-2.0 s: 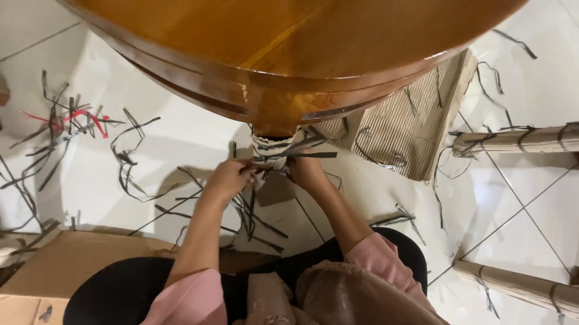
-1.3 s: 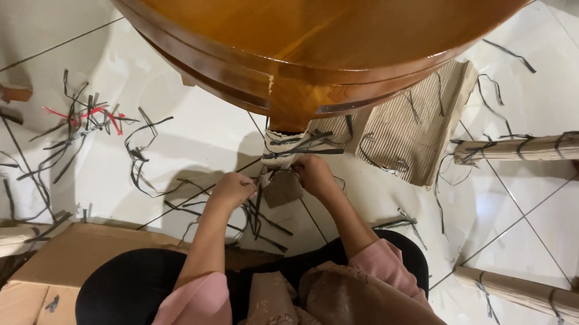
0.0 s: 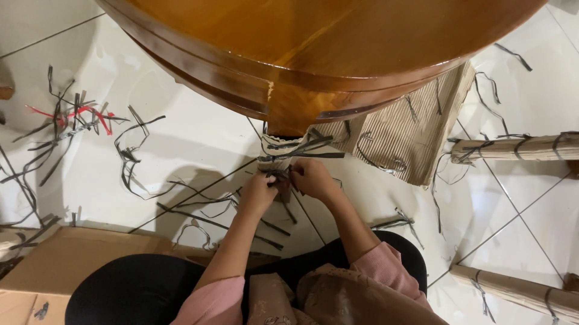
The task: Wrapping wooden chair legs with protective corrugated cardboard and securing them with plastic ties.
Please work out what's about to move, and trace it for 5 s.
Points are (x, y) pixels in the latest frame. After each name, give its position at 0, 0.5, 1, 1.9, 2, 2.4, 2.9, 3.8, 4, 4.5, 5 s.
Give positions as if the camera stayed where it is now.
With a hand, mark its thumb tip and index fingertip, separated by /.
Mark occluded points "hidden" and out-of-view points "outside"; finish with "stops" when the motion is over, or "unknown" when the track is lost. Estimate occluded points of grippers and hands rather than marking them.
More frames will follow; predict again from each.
left hand: (273, 184)/(273, 182) (276, 181)/(275, 192) (276, 183)/(278, 191) (280, 181)/(282, 188) (281, 180)/(283, 188) (275, 186)/(277, 190) (284, 192)/(277, 187) (273, 183)/(260, 179) (273, 184)/(270, 176) (273, 187)/(273, 183) (256, 174)/(266, 172)
right hand: (294, 175)/(293, 175) (297, 186)/(290, 185) (294, 192)/(292, 191) (294, 183)/(293, 181) (293, 184)/(293, 183) (294, 191)/(293, 184) (286, 190)/(285, 182) (288, 184)/(289, 183) (287, 184)/(289, 182) (288, 191)/(284, 189) (306, 174)/(300, 174)

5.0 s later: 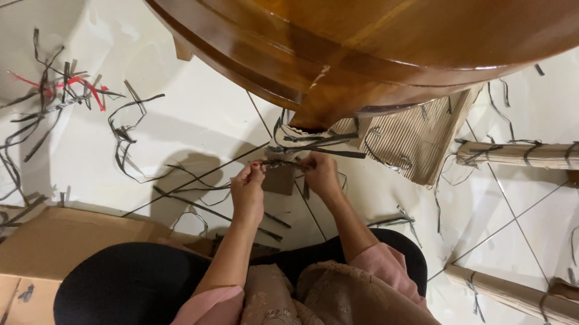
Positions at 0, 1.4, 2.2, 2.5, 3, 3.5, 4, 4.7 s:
left hand: (258, 163)/(269, 162) (275, 165)/(279, 164) (269, 173)/(280, 170) (277, 186)/(278, 175) (291, 166)/(280, 165) (289, 171)/(286, 172) (276, 173)/(277, 176) (260, 173)/(262, 178)

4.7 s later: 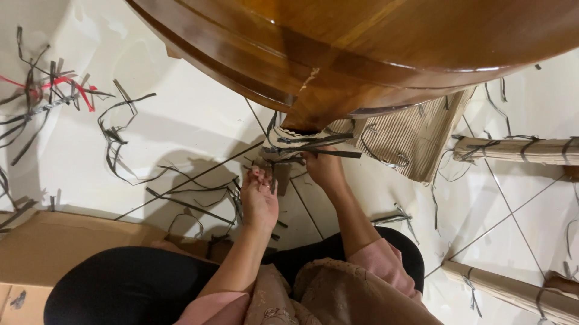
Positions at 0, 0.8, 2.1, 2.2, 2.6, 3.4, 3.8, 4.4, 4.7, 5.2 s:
left hand: (255, 170)/(257, 175) (288, 168)/(282, 168) (294, 166)/(288, 175) (294, 169)/(288, 174) (294, 171)/(292, 171) (287, 164)/(287, 170) (286, 170)/(283, 179) (284, 169)/(282, 179) (285, 168)/(283, 181) (284, 169)/(278, 183)
right hand: (305, 155)/(305, 155) (311, 176)/(311, 177) (299, 171)/(302, 163) (296, 169)/(299, 168) (299, 170)/(295, 166) (292, 166)/(292, 167) (293, 168)/(293, 169) (297, 167)/(294, 170) (294, 163)/(294, 171) (293, 160)/(299, 172)

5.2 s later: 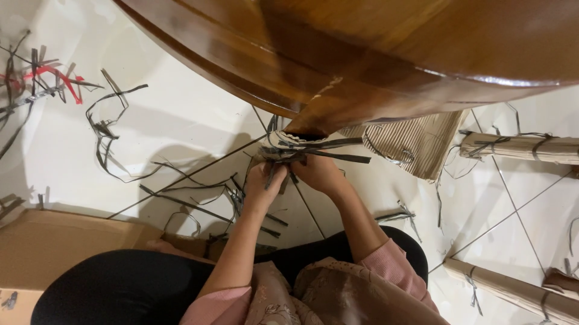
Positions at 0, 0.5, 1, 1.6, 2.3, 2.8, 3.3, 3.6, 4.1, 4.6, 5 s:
left hand: (283, 166)/(276, 181) (283, 168)/(274, 182) (279, 164)/(279, 165) (277, 169)/(281, 167) (284, 172)/(283, 170) (286, 170)/(285, 170) (281, 170)/(285, 177) (283, 170)/(286, 173) (281, 167)/(284, 169) (280, 169)/(276, 168) (288, 164)/(287, 173)
right hand: (292, 157)/(299, 169) (291, 159)/(297, 169) (295, 163)/(299, 172) (297, 165)/(289, 163) (299, 165)/(288, 143) (290, 170)/(291, 164) (292, 166)/(291, 161) stops

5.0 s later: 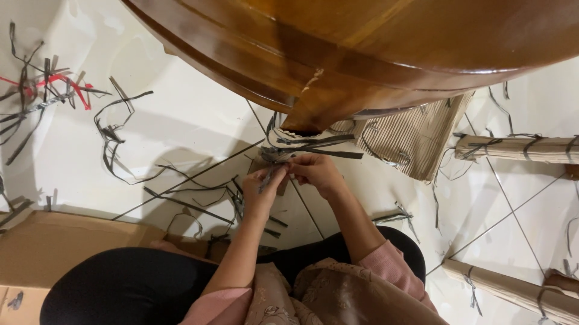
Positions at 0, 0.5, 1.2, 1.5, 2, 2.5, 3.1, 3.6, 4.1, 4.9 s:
round wooden chair: (344, 41) (344, 41) (344, 41) (344, 41) (344, 41) (344, 41) (344, 41) outside outside (423, 1)
left hand: (285, 165)/(285, 174) (282, 165)/(278, 174) (277, 160)/(280, 168) (267, 160)/(272, 167) (282, 179)/(270, 183) (226, 225)/(228, 215) (264, 208)/(269, 204) (273, 206)/(278, 203) (264, 202)/(272, 199) (258, 198)/(266, 190)
right hand: (289, 166)/(288, 164) (288, 168)/(288, 164) (288, 173)/(288, 169) (292, 162)/(294, 160) (300, 182)/(304, 179) (300, 206)/(309, 208) (265, 179)/(285, 151) (253, 154)/(263, 159) (310, 163)/(311, 157) (335, 181)/(345, 169)

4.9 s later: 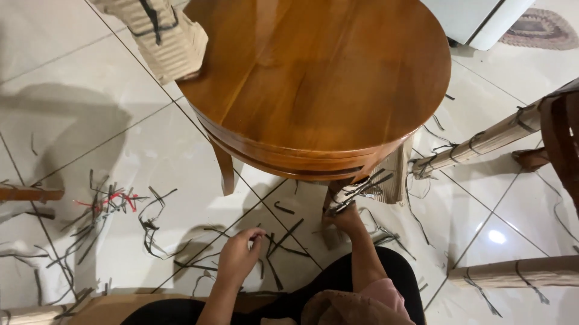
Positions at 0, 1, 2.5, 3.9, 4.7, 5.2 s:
round wooden chair: (315, 95) (284, 83) (238, 113) (55, 254) stops
left hand: (259, 238)/(266, 233) (242, 162)/(229, 150) (250, 218)/(233, 213) outside outside outside
right hand: (325, 221)/(330, 210) (276, 172)/(259, 179) (337, 196)/(330, 192) outside outside outside

